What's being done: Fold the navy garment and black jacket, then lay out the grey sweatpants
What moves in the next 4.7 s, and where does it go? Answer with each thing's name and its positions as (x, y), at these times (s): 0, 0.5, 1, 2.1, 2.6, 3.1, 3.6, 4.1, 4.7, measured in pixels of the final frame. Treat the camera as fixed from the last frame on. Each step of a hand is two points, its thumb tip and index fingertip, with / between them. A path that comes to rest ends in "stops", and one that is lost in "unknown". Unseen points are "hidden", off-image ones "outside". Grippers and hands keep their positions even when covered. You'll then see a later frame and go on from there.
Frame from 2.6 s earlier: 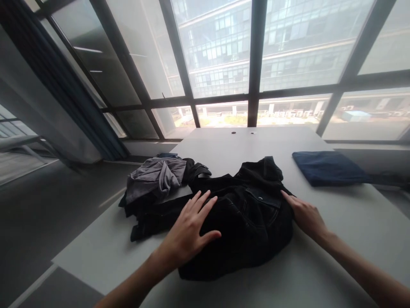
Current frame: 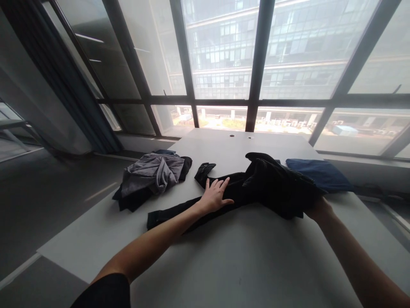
black denim jacket: hidden (271, 192) (283, 208) (292, 207) (294, 207) (299, 234) (306, 217) (301, 221) (300, 222)
left hand: (234, 203)/(230, 179) (219, 209)/(222, 196) (214, 189)/(219, 190) (207, 179)/(211, 176) (188, 165)/(191, 161) (198, 193)/(204, 187) (230, 116)/(225, 118) (237, 166)/(233, 161) (216, 198)/(226, 188)

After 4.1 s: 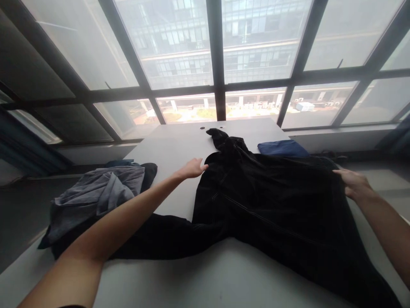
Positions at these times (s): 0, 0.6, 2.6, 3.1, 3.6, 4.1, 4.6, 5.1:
black denim jacket: (275, 208) (274, 213) (192, 242) (186, 252) (192, 256) (209, 257) (215, 246) (205, 252)
left hand: (207, 165)/(203, 160) (188, 208)/(199, 193) (138, 194)/(146, 196) (149, 219)/(150, 203) (192, 205)/(190, 185) (208, 201)/(203, 181) (202, 205)/(199, 187) (194, 181)/(191, 171)

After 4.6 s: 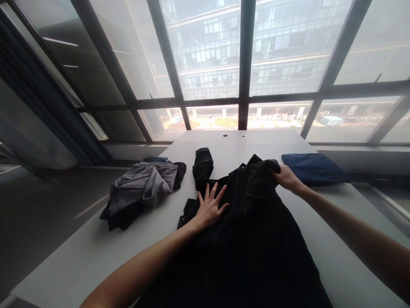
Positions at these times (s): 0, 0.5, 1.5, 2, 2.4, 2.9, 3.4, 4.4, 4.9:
black denim jacket: (240, 244) (240, 241) (220, 217) (224, 219) (230, 214) (264, 225) (257, 224) (239, 228) (243, 224)
left hand: (229, 204)/(225, 186) (229, 178)/(224, 170) unknown
right hand: (267, 170)/(271, 173) (239, 193)/(229, 181) (248, 150)/(250, 157) (254, 169)/(253, 171) (271, 184)/(271, 190) outside (385, 142)/(387, 143) (355, 147)/(356, 146) outside

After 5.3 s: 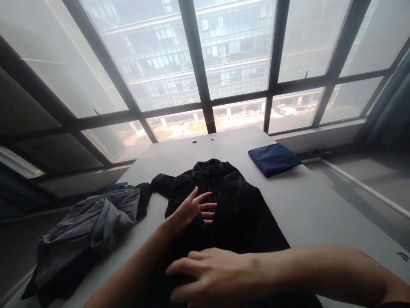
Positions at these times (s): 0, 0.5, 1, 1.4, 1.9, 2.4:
left hand: (201, 188)/(213, 193) (197, 279)/(211, 241) outside/(209, 295) (234, 230)/(236, 207) (233, 246)/(231, 219) (236, 228)/(235, 206)
right hand: (186, 307)/(173, 298) (236, 174)/(242, 172) (243, 170)/(247, 174) (229, 181)/(230, 173) (237, 165)/(236, 161) (239, 183)/(239, 175)

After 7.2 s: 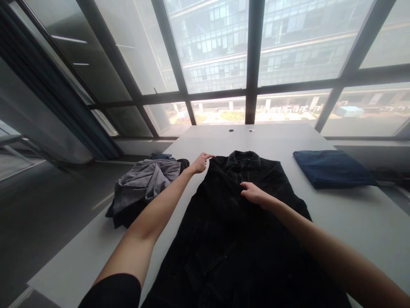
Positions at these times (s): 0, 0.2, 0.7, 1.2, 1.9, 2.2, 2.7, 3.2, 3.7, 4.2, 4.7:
black denim jacket: (240, 227) (239, 221) (239, 218) (246, 229) stops
left hand: (205, 164)/(214, 159) (209, 166)/(214, 165) (212, 157)/(214, 153) (221, 186)/(218, 174) (246, 188)/(245, 174) (242, 182)/(241, 174) (235, 212)/(242, 208) (229, 282)/(250, 258) (215, 239)/(219, 232) (212, 218)/(213, 214) (229, 175)/(224, 166)
right hand: (243, 195)/(236, 191) (242, 193)/(234, 189) (244, 197)/(248, 188) (237, 245)/(234, 214) (236, 212)/(237, 191) (241, 220)/(240, 201) (272, 259)/(261, 238) (294, 291)/(270, 276) (311, 296)/(277, 286) outside/(280, 291) (252, 244)/(247, 216)

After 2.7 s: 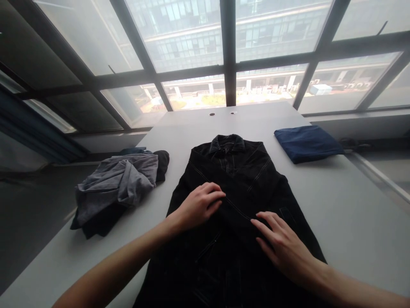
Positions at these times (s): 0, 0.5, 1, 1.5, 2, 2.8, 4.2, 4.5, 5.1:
left hand: (220, 200)/(228, 194) (220, 266)/(238, 240) (202, 229)/(206, 221) (197, 209)/(199, 205) (213, 162)/(207, 153) unknown
right hand: (259, 236)/(248, 219) (278, 258)/(258, 251) (293, 259)/(264, 259) (282, 285)/(266, 264) (240, 225)/(233, 200) (242, 172)/(246, 161) (274, 231)/(263, 212) (265, 219)/(257, 198) (243, 167)/(242, 156)

